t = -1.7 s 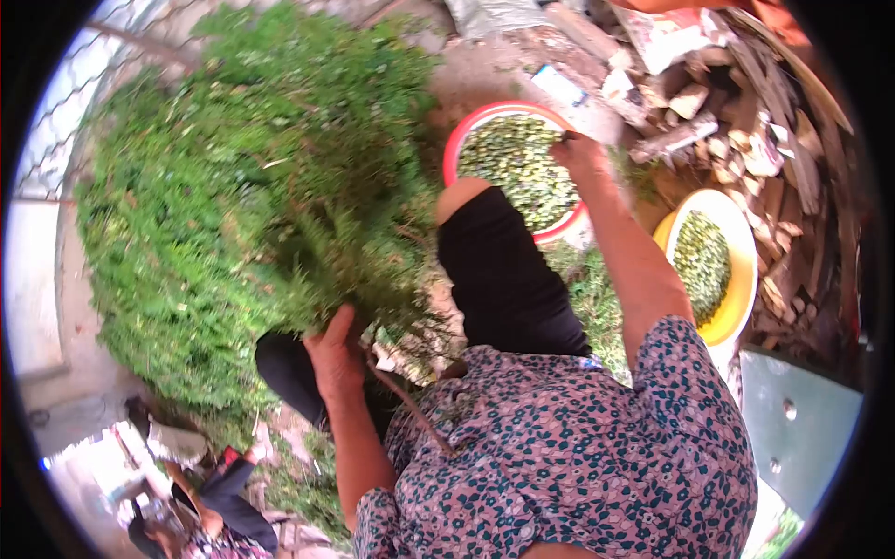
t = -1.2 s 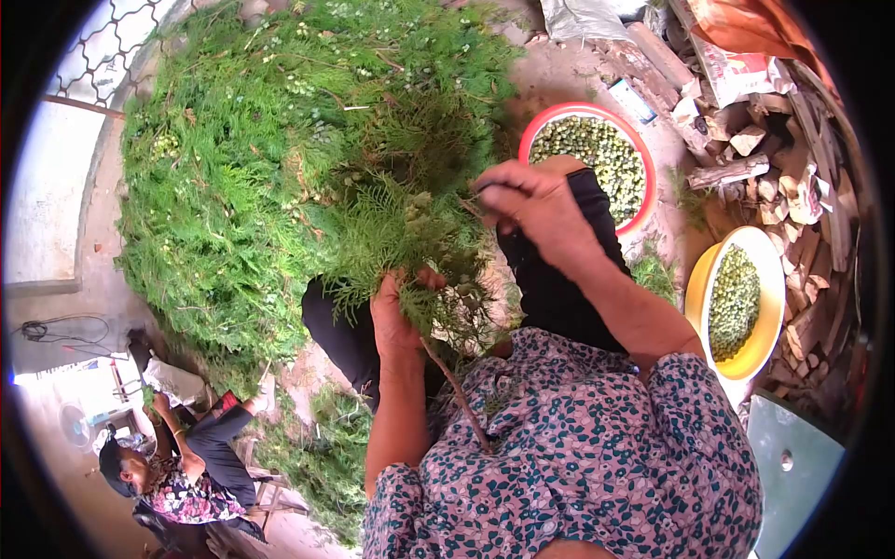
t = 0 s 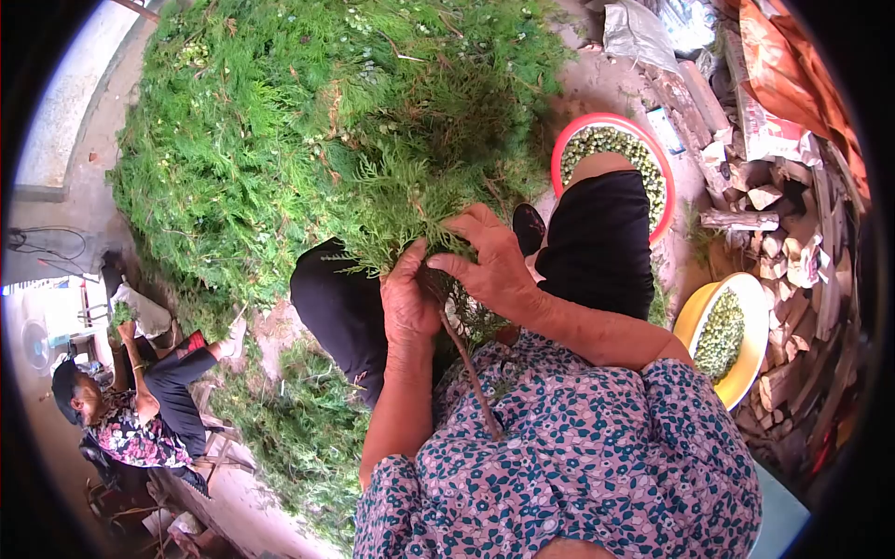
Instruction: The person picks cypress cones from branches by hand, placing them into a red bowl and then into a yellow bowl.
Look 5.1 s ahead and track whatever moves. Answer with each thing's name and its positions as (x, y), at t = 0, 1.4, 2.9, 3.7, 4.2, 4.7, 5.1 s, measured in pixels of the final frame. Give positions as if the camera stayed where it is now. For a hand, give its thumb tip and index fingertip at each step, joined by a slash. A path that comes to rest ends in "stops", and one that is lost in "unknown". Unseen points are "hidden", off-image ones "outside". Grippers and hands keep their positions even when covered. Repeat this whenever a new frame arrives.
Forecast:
leafy cypress branch: (420, 249) (437, 242) (441, 253) stops
left hand: (414, 243)/(421, 231) (428, 249)/(430, 238) (448, 253)/(445, 242) (453, 257)/(445, 247) (443, 253)/(443, 249) (452, 264)/(448, 256) (451, 259)/(447, 258)
right hand: (440, 259)/(448, 225) (458, 239)/(465, 226) (466, 230)/(457, 221) (457, 245)/(459, 224) (470, 236)/(459, 221) (467, 254)/(454, 217) (478, 254)/(462, 221)

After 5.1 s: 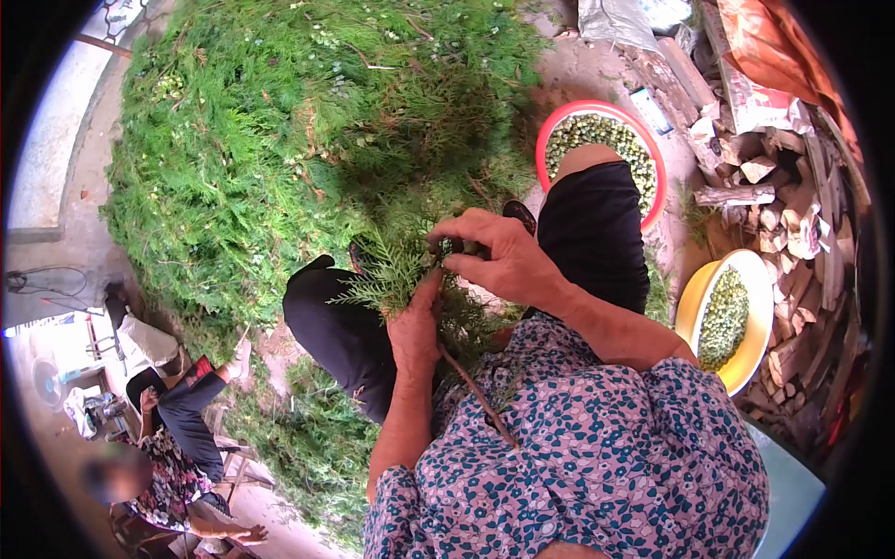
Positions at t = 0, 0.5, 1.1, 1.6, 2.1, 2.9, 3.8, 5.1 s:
left hand: (431, 273)/(428, 272) (443, 283)/(432, 268) (444, 276)/(432, 263) (442, 271)/(427, 259) (442, 267)/(422, 250) (443, 272)/(430, 258) (410, 262)/(415, 258) (418, 269)/(424, 266)
right hand: (456, 267)/(436, 236) (456, 260)/(438, 235) (455, 265)/(439, 248) (467, 239)/(455, 228) (467, 255)/(456, 239) (442, 271)/(431, 243) (486, 252)/(467, 212) (439, 232)/(438, 232)

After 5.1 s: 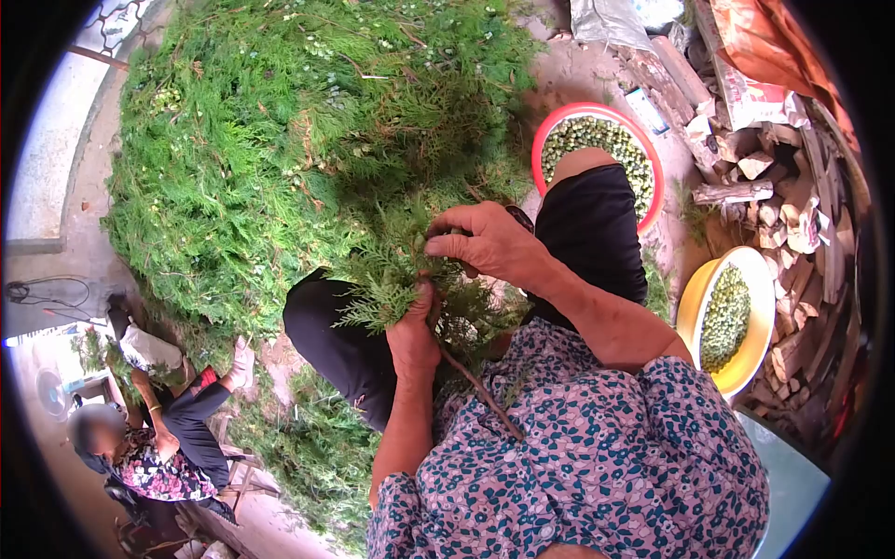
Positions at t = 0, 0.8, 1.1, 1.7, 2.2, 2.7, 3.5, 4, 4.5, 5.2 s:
leafy cypress branch: (411, 279) (411, 290) (409, 290) (413, 287) (414, 285) (414, 289) (451, 292) (449, 267) (431, 255) (444, 263)
handful of green cypress cones: hidden (464, 240) (459, 254) hidden hidden (507, 231) (600, 183) (630, 167) hidden hidden
left hand: (414, 278)/(420, 275) (437, 283)/(429, 267) (424, 283)/(413, 269) (407, 289)/(408, 284) (407, 284)/(410, 278) (416, 288)/(410, 279) (468, 295)/(461, 281) (391, 262)/(406, 255) (433, 252)/(429, 244) (468, 276)/(468, 254)
right hand: (432, 242)/(432, 241) (441, 258)/(445, 243) (437, 273)/(440, 260) (452, 260)/(443, 253) (448, 279)/(445, 265) (493, 214)/(484, 224) (503, 283)/(499, 259) (635, 146)/(628, 152) (634, 179)/(644, 166) (617, 137)/(623, 118)

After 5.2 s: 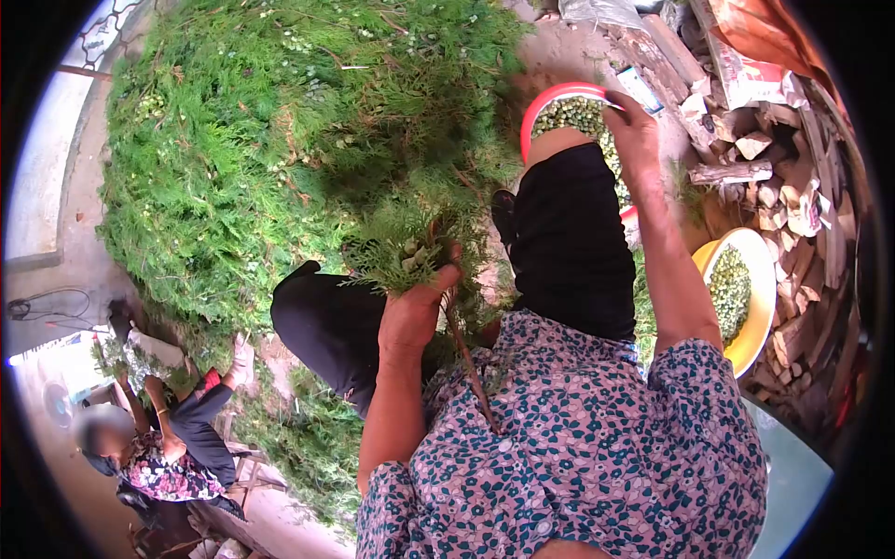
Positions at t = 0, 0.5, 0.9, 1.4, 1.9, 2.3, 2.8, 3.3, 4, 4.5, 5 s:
leafy cypress branch: (424, 254) (428, 258) (438, 251) (423, 245) (412, 259) (411, 260) (410, 263) (417, 288) (410, 254) (422, 249) (404, 213)
handful of green cypress cones: hidden hidden hidden hidden hidden hidden (446, 255) (530, 194) (624, 128) hidden hidden
left hand: (448, 268)/(448, 244) (455, 282)/(444, 242) (449, 264)/(442, 238) (410, 262)/(415, 247) (428, 272)/(422, 253) (424, 263)/(416, 248) (408, 261)/(406, 249) (434, 271)/(435, 271) (376, 253)/(392, 258) (340, 249)/(349, 251) (309, 245)/(342, 264)
right hand: (605, 116)/(610, 96) (473, 234)/(462, 215) (489, 217)/(486, 200) (500, 185)/(498, 162) (427, 254)/(421, 233) (427, 261)/(421, 237) (442, 222)/(425, 229) (416, 283)/(409, 257) (627, 98)/(617, 104) (640, 140)/(642, 135) (431, 233)/(416, 265)

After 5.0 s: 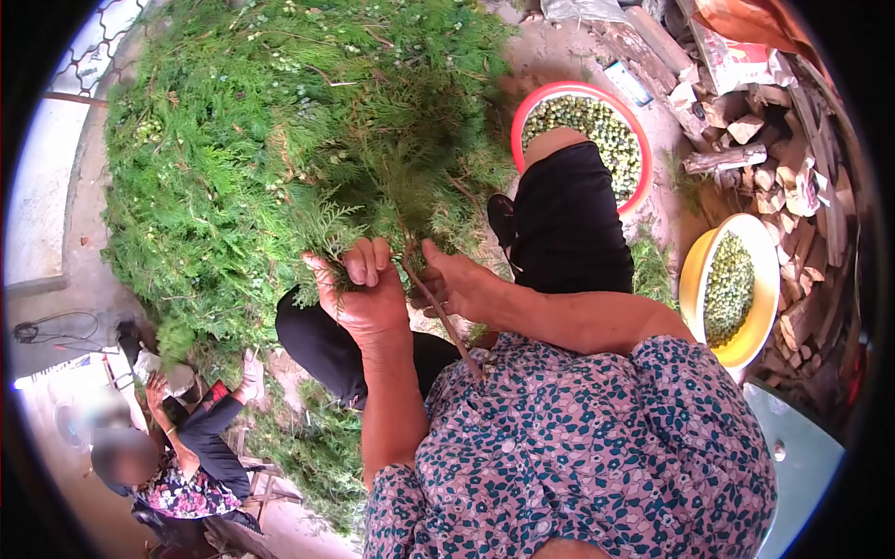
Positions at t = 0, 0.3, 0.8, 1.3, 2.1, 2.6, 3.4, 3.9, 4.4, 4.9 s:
leafy cypress branch: (396, 224) (376, 199) (377, 169) (391, 187) (384, 176) (385, 194) (389, 205) (387, 197) (384, 203) (385, 204)
left hand: (306, 259)/(338, 275) (316, 290)/(317, 292) (373, 278)/(368, 267) (396, 259)/(392, 258) (380, 238)/(374, 251) (335, 268)/(340, 259) (368, 253)/(371, 250) (353, 269)/(357, 248) (372, 249)/(384, 252) (351, 276)/(365, 261)
right hand: (424, 241)/(412, 273) (399, 207)/(394, 216) (409, 172)/(407, 171) (421, 185)/(413, 186) (391, 236)/(387, 223) (393, 230)/(391, 213) (388, 243)/(383, 217) (391, 231)/(389, 207) (386, 240)/(387, 216) (387, 238)/(382, 216)

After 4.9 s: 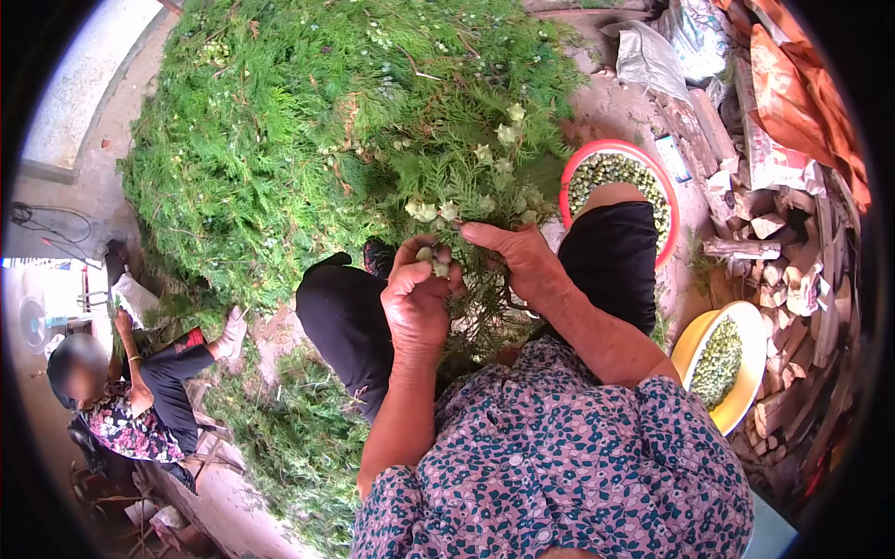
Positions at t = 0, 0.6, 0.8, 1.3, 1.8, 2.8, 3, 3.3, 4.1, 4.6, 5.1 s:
leafy cypress branch: (475, 198) (468, 199) (467, 199) (466, 198) (460, 208) (450, 214) (454, 218) (454, 219) (469, 220) (462, 234) (457, 235)
handful of green cypress cones: (436, 260) (424, 265) (419, 267) (408, 272) (405, 274) (398, 277) (393, 279) (385, 281) (366, 287) hidden hidden
left hand: (422, 255)/(435, 246) (445, 236)/(431, 221) (444, 236)/(430, 225) (381, 243)/(400, 246) (420, 239)/(405, 233) (377, 243)/(402, 252) (403, 237)/(411, 253) (398, 247)/(408, 259) (343, 267)/(362, 267) (395, 248)/(408, 245) (413, 259)/(406, 246)
right hand: (469, 230)/(466, 209) (455, 245)/(454, 219) (458, 247)/(453, 221) (466, 238)/(456, 222) (460, 251)/(449, 229) (471, 242)/(457, 230) (468, 248)/(458, 238) (471, 249)/(460, 243) (495, 234)/(483, 241) (480, 255)/(466, 234) (483, 247)/(471, 235)

